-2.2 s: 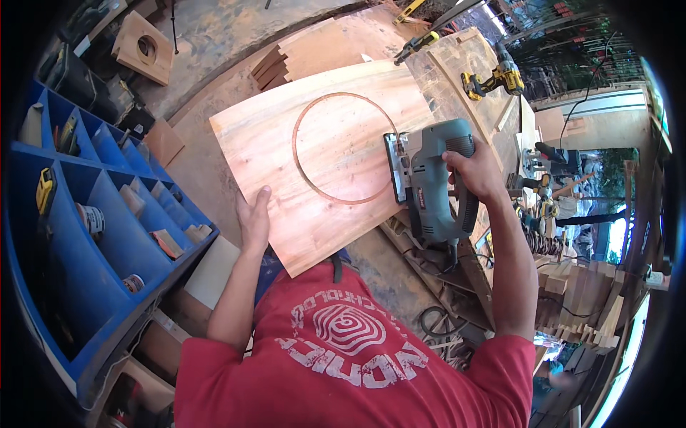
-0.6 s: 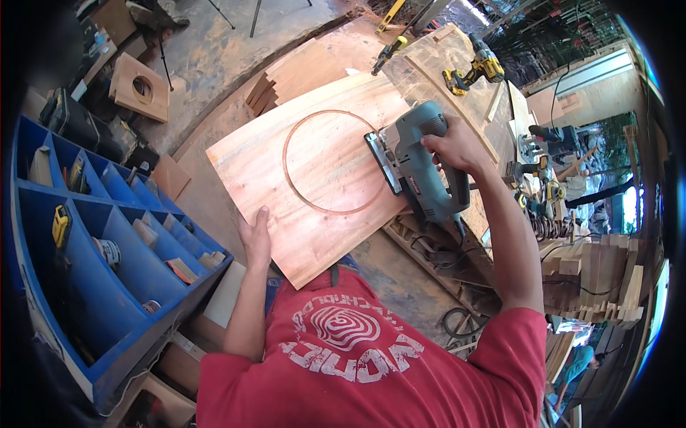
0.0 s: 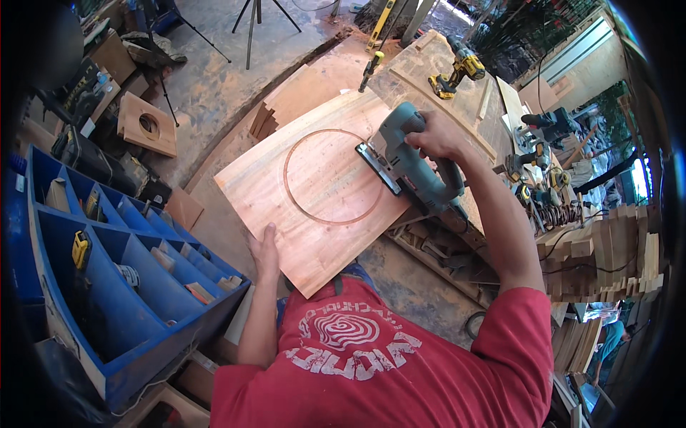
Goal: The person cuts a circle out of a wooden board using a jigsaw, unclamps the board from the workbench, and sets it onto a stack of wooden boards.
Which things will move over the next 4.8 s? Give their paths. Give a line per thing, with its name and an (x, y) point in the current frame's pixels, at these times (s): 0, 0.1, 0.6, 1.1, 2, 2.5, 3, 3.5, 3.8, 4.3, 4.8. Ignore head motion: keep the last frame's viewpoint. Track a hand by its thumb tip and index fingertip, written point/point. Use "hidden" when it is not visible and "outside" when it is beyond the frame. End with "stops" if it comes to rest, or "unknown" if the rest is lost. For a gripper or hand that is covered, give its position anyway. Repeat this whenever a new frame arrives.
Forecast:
teal corded jigsaw: (412, 160) (412, 160) (410, 156) (408, 151) (408, 145) (407, 142) (404, 140) (401, 136) (399, 133) (393, 125) (388, 118)
right hand: (411, 140)/(414, 135) (410, 138)/(413, 133) (408, 134)/(411, 129) (404, 130)/(409, 124) (401, 128)/(404, 119) (400, 126)/(402, 117) (398, 124)/(399, 113) (394, 122)/(395, 112) (392, 120)/(392, 109) (383, 116)/(380, 104) (381, 109)/(373, 96)

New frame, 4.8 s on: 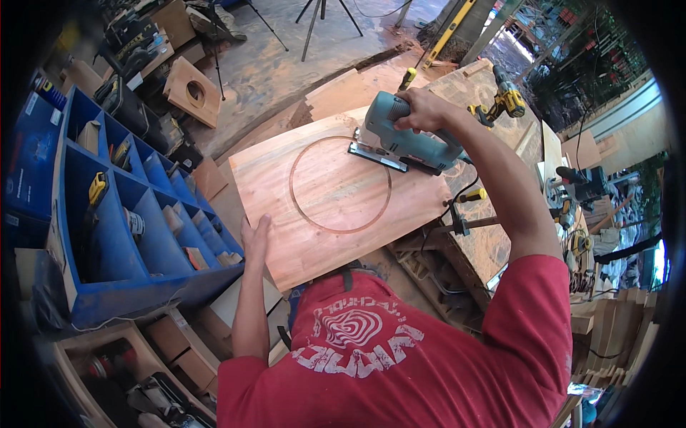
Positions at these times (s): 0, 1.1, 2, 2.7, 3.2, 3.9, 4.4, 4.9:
teal corded jigsaw: (406, 137) (400, 133) (394, 126) (390, 124) (388, 123) (386, 126) (383, 124) (377, 121)
left hand: (265, 215)/(255, 211) (288, 229)/(266, 208) outside (254, 244)/(234, 236) (282, 246)/(266, 242) stops
right hand: (399, 127)/(396, 112) (393, 124)/(390, 110) (386, 119)/(381, 105) (383, 117)/(376, 102) (381, 116)/(375, 103) (378, 118)/(373, 104) (375, 117)/(369, 105) (375, 114)/(369, 100)

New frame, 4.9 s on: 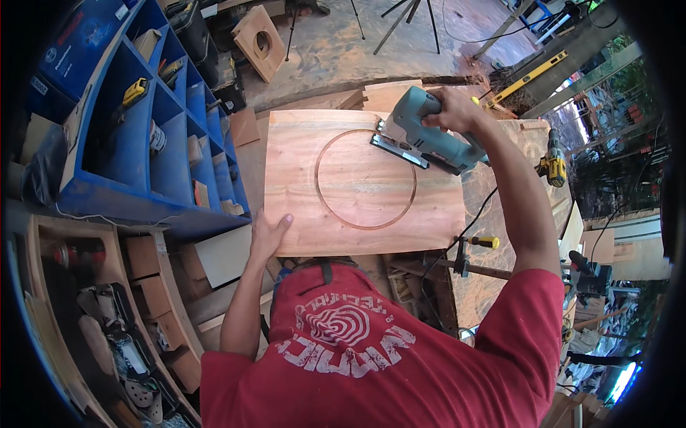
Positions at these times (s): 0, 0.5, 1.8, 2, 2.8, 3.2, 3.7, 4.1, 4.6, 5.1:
teal corded jigsaw: (427, 133) (426, 131) (422, 127) (423, 127) (417, 123) (415, 123) (414, 120) stops
right hand: (427, 125)/(426, 110) (428, 124)/(426, 107) (425, 120)/(419, 104) (425, 120)/(420, 105) (421, 119)/(414, 102) (420, 116)/(414, 101) (420, 116)/(408, 94) stops

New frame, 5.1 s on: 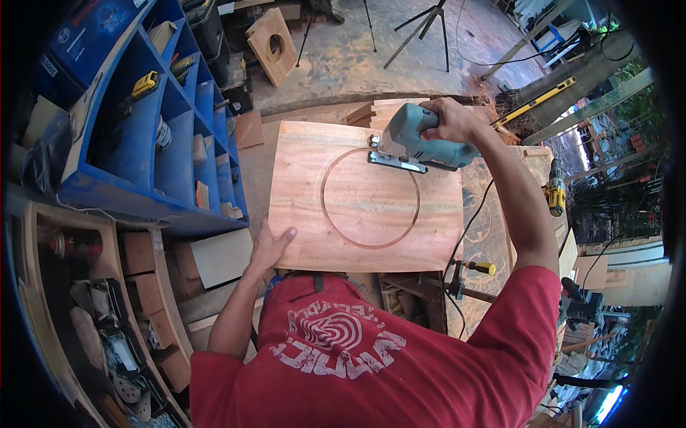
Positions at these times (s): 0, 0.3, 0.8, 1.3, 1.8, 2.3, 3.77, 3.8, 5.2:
right hand: (426, 138)/(420, 119) (425, 137)/(417, 117) (424, 135)/(415, 117) (422, 136)/(410, 115) (420, 135)/(411, 115) (419, 134)/(408, 114) (430, 133)/(405, 102) stops

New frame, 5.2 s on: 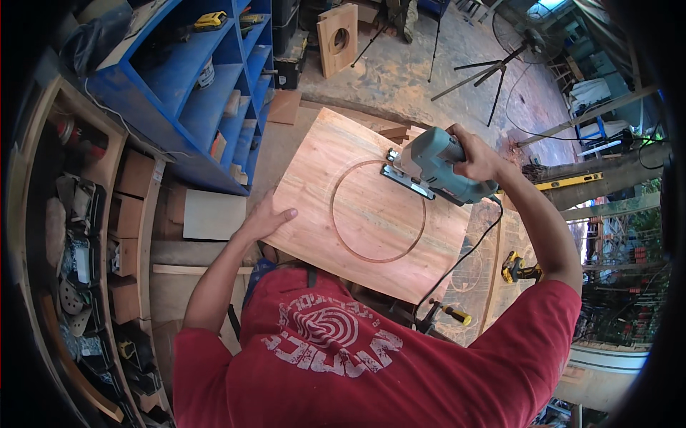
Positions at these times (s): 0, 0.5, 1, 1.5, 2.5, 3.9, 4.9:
teal corded jigsaw: (437, 168) (435, 167) (434, 168) (434, 168) (434, 165) (427, 161) (422, 157)
left hand: (296, 212)/(281, 188) (296, 212)/(281, 187) (322, 192)/(314, 147) (383, 184)/(392, 141) (384, 182)/(393, 144) (382, 181)/(388, 145) unknown
right hand: (457, 168)/(445, 135) (447, 166)/(441, 142) (452, 171)/(446, 146) (450, 171)/(446, 146) (447, 169)/(443, 144) (446, 163)/(438, 142) (443, 160)/(434, 140)

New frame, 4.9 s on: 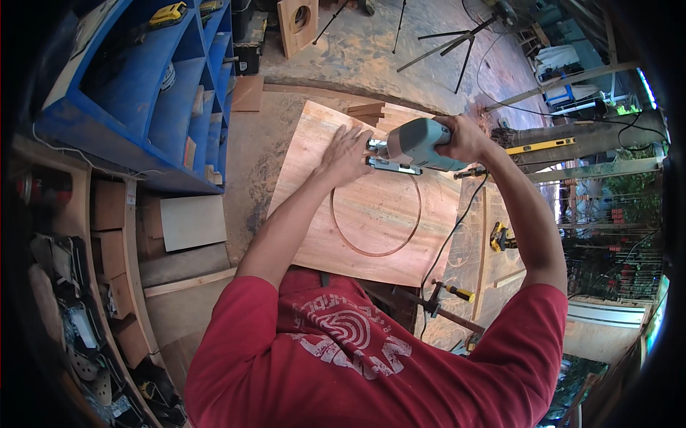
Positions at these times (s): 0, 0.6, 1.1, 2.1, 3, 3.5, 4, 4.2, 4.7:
teal corded jigsaw: (418, 148) (417, 146) (415, 145) (412, 143) (409, 141) (404, 140) (401, 140) stops

